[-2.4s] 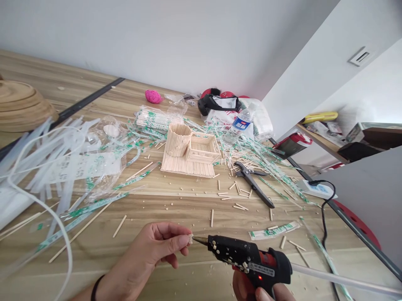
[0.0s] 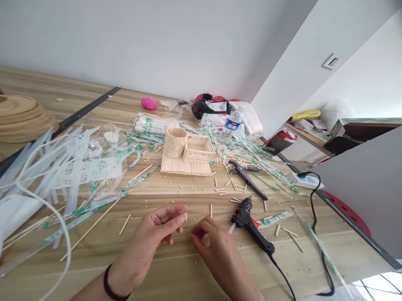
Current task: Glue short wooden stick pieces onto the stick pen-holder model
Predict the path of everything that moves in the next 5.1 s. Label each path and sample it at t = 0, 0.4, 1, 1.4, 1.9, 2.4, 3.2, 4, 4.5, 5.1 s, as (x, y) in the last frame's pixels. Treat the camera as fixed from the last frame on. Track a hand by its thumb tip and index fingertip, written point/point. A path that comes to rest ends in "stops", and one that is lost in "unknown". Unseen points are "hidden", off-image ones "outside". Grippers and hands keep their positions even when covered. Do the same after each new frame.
small cluster of glued wooden bits: (185, 217) (180, 207) (177, 205) (178, 203) (168, 192) (161, 187) (166, 193) (174, 202) stops
left hand: (186, 215)/(187, 209) (181, 206)/(182, 204) (179, 204)/(176, 206) (182, 204)/(177, 203) (169, 193)/(166, 192) (162, 190)/(162, 185) (166, 195)/(165, 192) (174, 201)/(173, 202) stops
right hand: (197, 233)/(191, 237) (187, 209)/(186, 210) (181, 203)/(183, 205) (181, 204)/(181, 205) (192, 199)/(190, 199) (184, 205)/(177, 205) (176, 197)/(171, 202) (182, 197)/(185, 191) (180, 198)/(185, 196) (178, 203)/(181, 201)

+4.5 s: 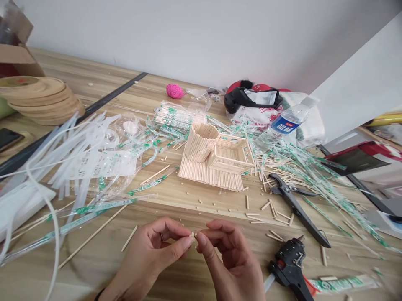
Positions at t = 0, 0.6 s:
right hand: (200, 232)/(208, 227) (197, 235)/(201, 232)

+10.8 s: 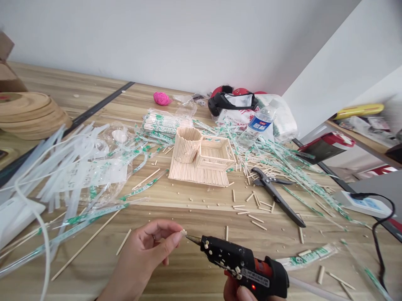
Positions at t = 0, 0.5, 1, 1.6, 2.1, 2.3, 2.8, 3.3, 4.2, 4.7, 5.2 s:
black hot glue gun: hidden hidden (281, 270) (244, 253) stops
small cluster of glued wooden bits: (184, 232) (184, 233) (190, 242) (198, 259) (200, 263) (201, 263) (201, 263) (194, 251) (177, 215) (171, 202) (169, 205)
left hand: (183, 231)/(180, 231) (183, 230)/(181, 231) (189, 237)/(189, 236) (197, 257)/(195, 255) (200, 261)/(197, 260) (199, 260)/(197, 259) (196, 262)/(196, 261) (194, 249)/(193, 249) (204, 270)/(194, 252) outside outside

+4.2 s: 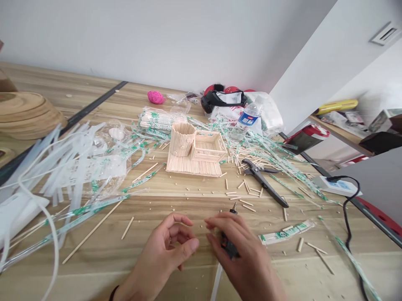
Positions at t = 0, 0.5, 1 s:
small cluster of glued wooden bits: (176, 201) (170, 191) (168, 194)
left hand: (201, 240)/(192, 229) outside/(220, 286) outside/(217, 287)
right hand: (213, 231)/(205, 223) (175, 193)/(163, 190) (175, 195)/(163, 187)

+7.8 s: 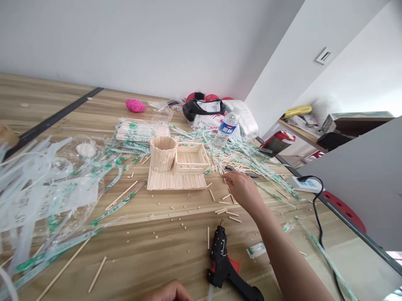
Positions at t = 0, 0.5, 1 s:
right hand: (230, 179)/(223, 177) (220, 174)/(223, 176) (234, 166)/(233, 169)

